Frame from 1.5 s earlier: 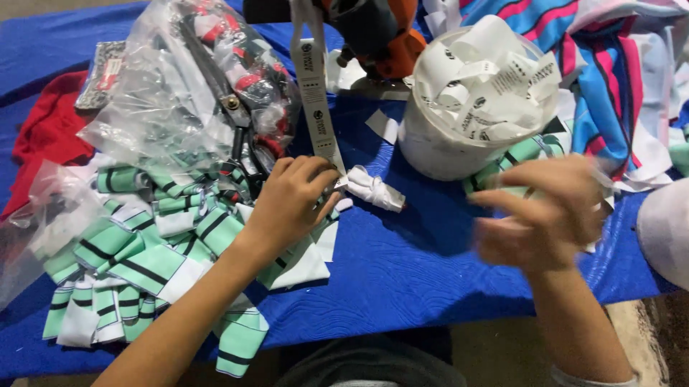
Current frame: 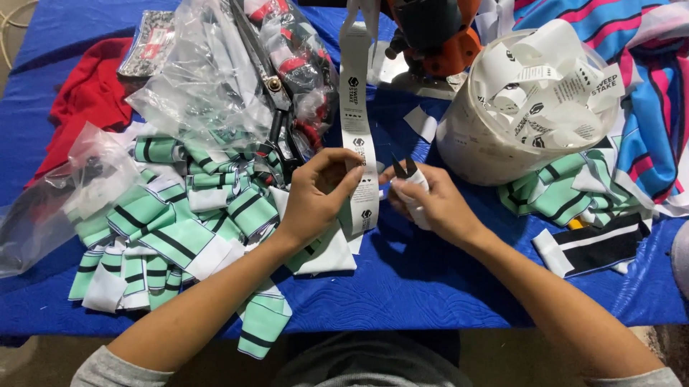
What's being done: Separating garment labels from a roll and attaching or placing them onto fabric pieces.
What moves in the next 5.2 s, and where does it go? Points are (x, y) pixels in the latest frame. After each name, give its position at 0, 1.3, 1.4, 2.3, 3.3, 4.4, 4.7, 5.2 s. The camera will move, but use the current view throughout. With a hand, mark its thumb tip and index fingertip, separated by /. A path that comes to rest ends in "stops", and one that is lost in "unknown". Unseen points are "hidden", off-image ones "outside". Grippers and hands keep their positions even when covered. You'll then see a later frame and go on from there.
long white printed label strip: (356, 124) (370, 111) (370, 110) (367, 104) stops
thread snips wrapped in white cloth: (411, 191) (409, 201) (409, 200) (409, 201) (406, 202) stops
left hand: (362, 172)/(362, 158) (377, 210)/(387, 169) (377, 210)/(387, 170) (375, 210)/(384, 168) (375, 211)/(384, 171) (375, 201)/(384, 167) stops
right hand: (393, 181)/(382, 183) (395, 195)/(375, 190) (395, 195)/(375, 188) (394, 193)/(375, 192) (393, 196)/(374, 191) (393, 192)/(376, 192) (392, 192)/(375, 198) (388, 193)/(388, 212)

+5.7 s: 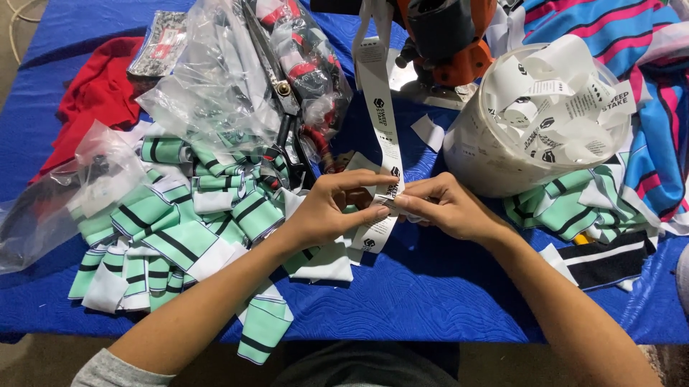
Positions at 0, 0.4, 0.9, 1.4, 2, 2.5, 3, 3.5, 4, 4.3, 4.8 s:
long white printed label strip: (380, 113) (379, 112) (379, 112) (379, 113) (366, 113) (365, 113) (367, 114) (368, 114) (368, 114) (371, 114) (362, 114)
thread snips wrapped in white cloth: (410, 211) (409, 210) (409, 210) (409, 210) (415, 203) (411, 201) (411, 205) (411, 205) (411, 206) (411, 206) (413, 192)
left hand: (386, 212)/(398, 175) (384, 214)/(397, 175) (386, 214)/(398, 176) (384, 214)/(397, 176) (380, 204)/(385, 158) (385, 206)/(390, 160) (386, 209)/(393, 164) (386, 211)/(394, 166) (383, 210)/(392, 169) (383, 210)/(392, 171) (379, 199)/(377, 153)
right hand: (396, 202)/(390, 219) (397, 203)/(388, 216) (395, 203)/(387, 217) (393, 203)/(396, 226) (403, 188)/(385, 194) (399, 189)/(383, 186) (399, 196)/(388, 200) (398, 198)/(392, 210) (398, 196)/(386, 202) (398, 197)/(388, 206) (404, 181)/(386, 171)

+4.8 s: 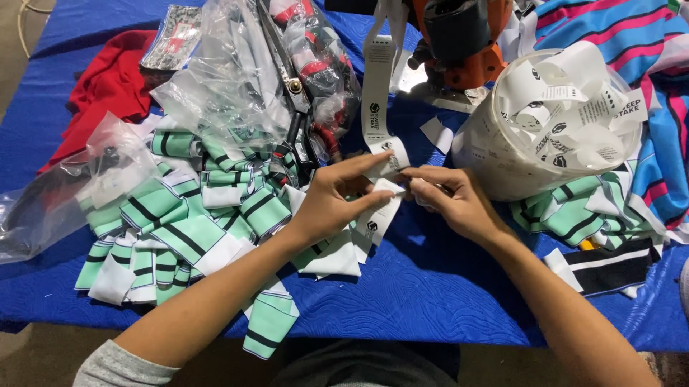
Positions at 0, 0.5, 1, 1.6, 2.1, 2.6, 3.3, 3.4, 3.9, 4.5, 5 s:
long white printed label strip: (375, 114) (374, 110) (380, 114) (385, 114) (390, 120) (391, 135) (391, 147) (389, 143) (382, 135) (381, 169) (384, 173)
single white printed label: (377, 214) (383, 207) (392, 203) (642, 107) (566, 104) (581, 106) (610, 109) stops
left hand: (389, 199)/(388, 153) (388, 194)/(386, 148) (388, 192)/(394, 170) (389, 192)/(390, 154) (392, 200)/(370, 133) (398, 226)/(405, 211) (398, 237)/(401, 221) (387, 213)/(393, 208) (382, 182)/(386, 166) (381, 178)/(384, 166) (384, 198)/(385, 187)
right hand: (414, 182)/(396, 171) (392, 193)/(394, 185) (407, 191)/(404, 183) (672, 95)/outside (568, 108)/(561, 89) (592, 46)/(593, 92) (403, 188)/(401, 207) (401, 195)/(401, 210) (382, 215)/(382, 220) (380, 282)/(408, 286) (396, 205)/(407, 216)

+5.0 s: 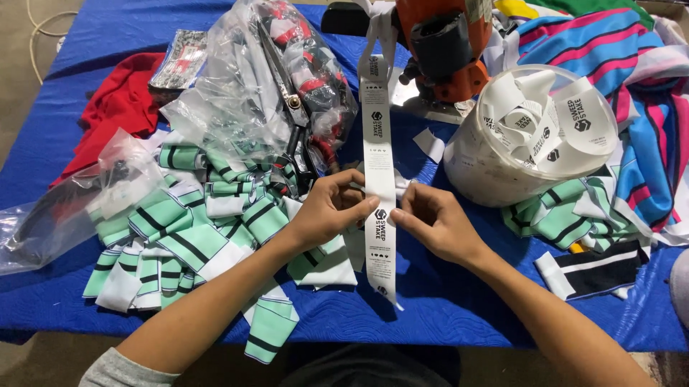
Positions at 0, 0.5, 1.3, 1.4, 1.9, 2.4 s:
long white printed label strip: (379, 181) (368, 180) (384, 182) (386, 184) (373, 195) (356, 194)
left hand: (379, 204)/(379, 194) (362, 175)/(364, 167) (383, 213)/(384, 205) (393, 231)/(392, 223) (367, 186)/(366, 154) (360, 178)/(360, 170)
right hand: (390, 211)/(402, 221) (380, 289)/(425, 298) (397, 202)/(395, 203) (392, 205)/(393, 211) (376, 243)/(386, 252) (388, 209)/(392, 175)

